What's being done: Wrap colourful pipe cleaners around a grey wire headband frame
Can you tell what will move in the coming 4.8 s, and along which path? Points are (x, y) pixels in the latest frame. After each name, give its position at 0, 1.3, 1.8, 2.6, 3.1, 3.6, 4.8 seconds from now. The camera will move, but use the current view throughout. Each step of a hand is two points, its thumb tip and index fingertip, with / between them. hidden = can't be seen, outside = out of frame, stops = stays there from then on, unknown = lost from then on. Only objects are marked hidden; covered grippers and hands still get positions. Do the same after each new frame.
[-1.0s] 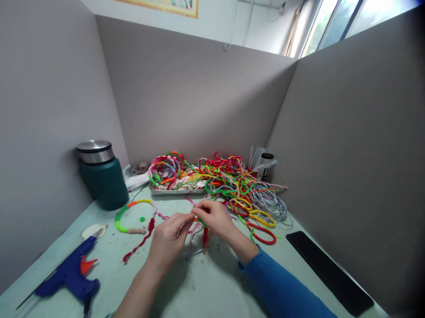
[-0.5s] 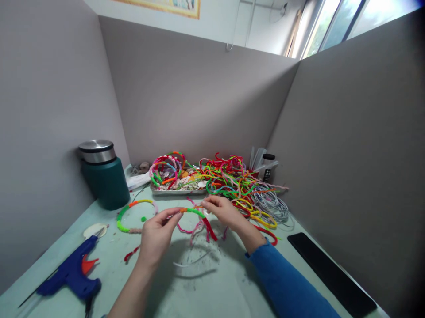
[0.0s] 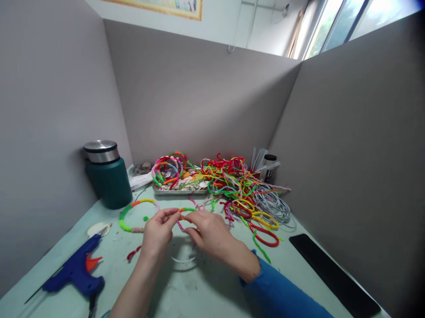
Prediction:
grey wire headband partly wrapped in red and green: (191, 210) (210, 228) (210, 226) (198, 211) (194, 210) (210, 226) (198, 208)
orange pipe cleaner: (183, 212) (196, 217) (197, 219) (186, 214) (185, 213) (197, 217) (183, 212)
left hand: (182, 211)/(178, 210) (194, 221)/(195, 221) (194, 220)/(194, 215) (186, 212)/(186, 215) (183, 212)/(184, 212) (193, 221)/(196, 223) (181, 209)/(182, 214)
right hand: (187, 228)/(184, 221) (200, 205)/(200, 211) (193, 217)/(196, 225) (188, 230)/(191, 228) (190, 221)/(195, 229) (201, 204)/(198, 208) (186, 228)/(189, 229)

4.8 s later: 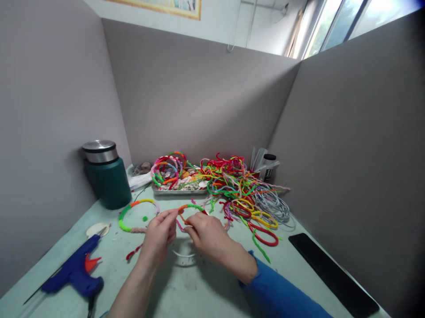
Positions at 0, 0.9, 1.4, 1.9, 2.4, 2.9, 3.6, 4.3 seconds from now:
grey wire headband partly wrapped in red and green: (197, 208) (210, 227) (207, 225) (196, 209) (196, 211) (211, 229) (204, 218) (198, 209)
orange pipe cleaner: (183, 212) (198, 220) (198, 218) (184, 210) (186, 213) (195, 219) (192, 213) (184, 213)
left hand: (181, 209)/(181, 214) (195, 221)/(197, 223) (193, 218)/(193, 217) (182, 210)/(181, 214) (183, 211)/(184, 214) (194, 221)/(196, 224) (188, 215)/(187, 215) (182, 210)/(181, 218)
right hand: (186, 228)/(189, 229) (197, 211)/(195, 217) (198, 210)/(198, 220) (186, 228)/(184, 226) (189, 224)/(191, 228) (199, 209)/(196, 212) (203, 203)/(199, 205) (188, 229)/(192, 235)

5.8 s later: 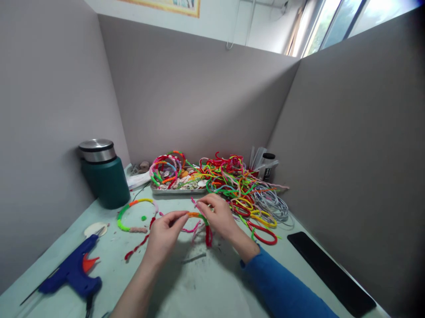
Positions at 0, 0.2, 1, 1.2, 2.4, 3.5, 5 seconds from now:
grey wire headband partly wrapped in red and green: (205, 220) (194, 208) (193, 208) (196, 210) (199, 210) (190, 215) (193, 217)
orange pipe cleaner: (194, 215) (185, 211) (183, 212) (185, 212) (189, 213) (184, 200) (190, 213)
left hand: (189, 215)/(189, 213) (183, 210)/(182, 211) (181, 210)/(181, 210) (183, 211)/(181, 210) (187, 214)/(183, 220) (185, 216)/(186, 217) (187, 215)/(190, 216)
right hand: (200, 203)/(198, 209) (192, 214)/(189, 220) (187, 223)/(189, 227) (187, 228)/(188, 231) (190, 222)/(191, 226) (193, 213)/(190, 215) (193, 212)/(191, 213)

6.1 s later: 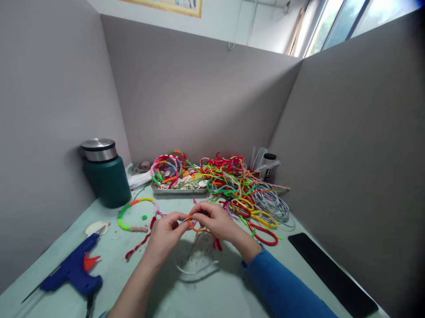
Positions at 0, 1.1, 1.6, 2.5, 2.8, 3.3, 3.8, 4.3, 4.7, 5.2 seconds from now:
orange pipe cleaner: (192, 223) (200, 231) (196, 210) (192, 202) (190, 204) (195, 208) (193, 204) (193, 206) (194, 209) (191, 214)
left hand: (191, 221)/(192, 222) (190, 222)/(190, 225) (191, 217)/(186, 225) (187, 216)/(190, 213) (187, 216)/(188, 217) (188, 217)/(189, 218) (187, 217)/(190, 213) (187, 218)/(193, 213) (188, 217)/(193, 216) (188, 216)/(191, 216)

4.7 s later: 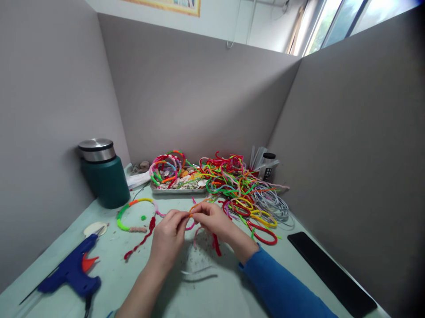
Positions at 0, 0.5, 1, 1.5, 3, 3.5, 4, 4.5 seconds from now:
orange pipe cleaner: (193, 209) (190, 214) (193, 225) (193, 225) (184, 203) (186, 207) (190, 212) (188, 231)

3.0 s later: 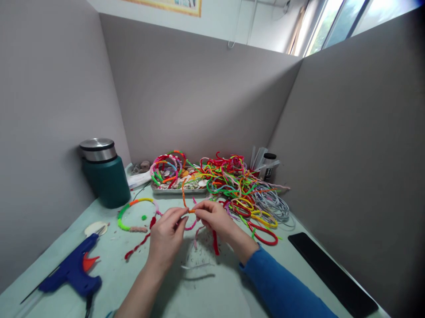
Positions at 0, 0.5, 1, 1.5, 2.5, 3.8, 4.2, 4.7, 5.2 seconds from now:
orange pipe cleaner: (185, 203) (187, 207) (191, 212) (188, 231) (184, 213) (186, 207) (190, 213) (192, 229) (193, 226)
left hand: (186, 217)/(190, 210) (185, 216)/(191, 212) (186, 215)/(190, 215) (192, 215)/(192, 224) (189, 216)/(189, 218) (186, 217)/(192, 211) (187, 216)/(192, 213) (191, 217)/(191, 215) (189, 218)/(188, 211)

